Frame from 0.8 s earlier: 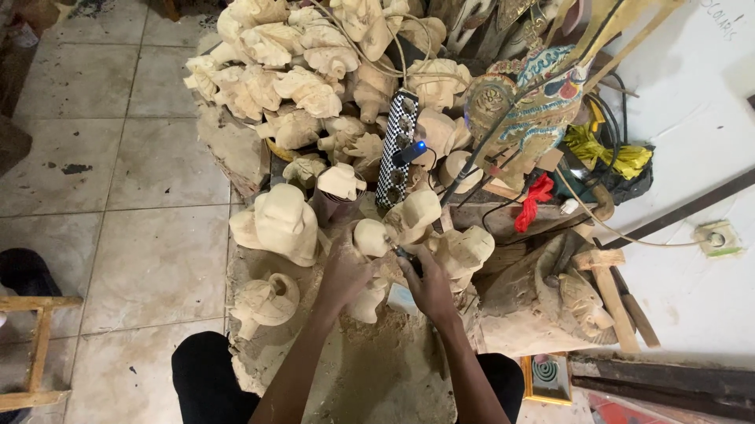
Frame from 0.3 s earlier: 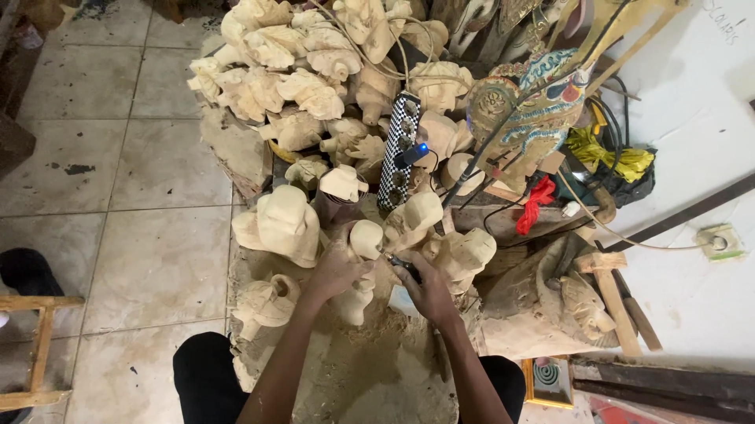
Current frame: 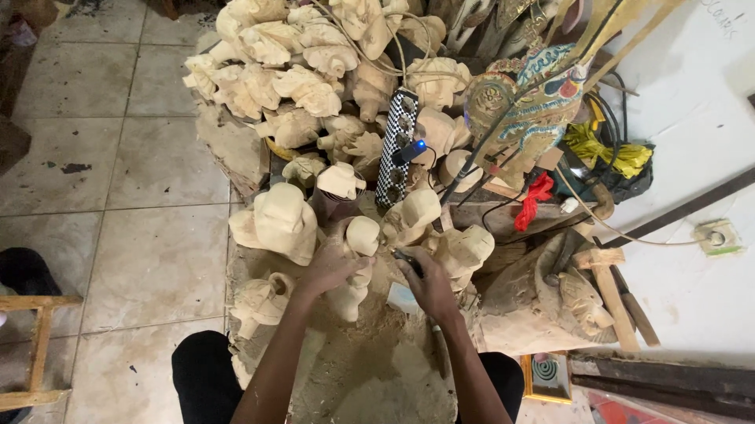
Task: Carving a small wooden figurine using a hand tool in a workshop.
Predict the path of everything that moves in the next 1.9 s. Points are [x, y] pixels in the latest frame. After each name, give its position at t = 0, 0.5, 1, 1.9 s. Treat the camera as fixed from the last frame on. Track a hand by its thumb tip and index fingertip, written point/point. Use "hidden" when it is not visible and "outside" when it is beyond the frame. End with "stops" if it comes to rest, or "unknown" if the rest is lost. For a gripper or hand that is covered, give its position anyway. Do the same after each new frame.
pale wooden figurine head: [355, 264] [352, 265] [372, 260] [377, 253]
left hand: [371, 266]/[357, 223] [371, 269]/[367, 221] [376, 271]/[376, 228] [384, 263]/[375, 225]

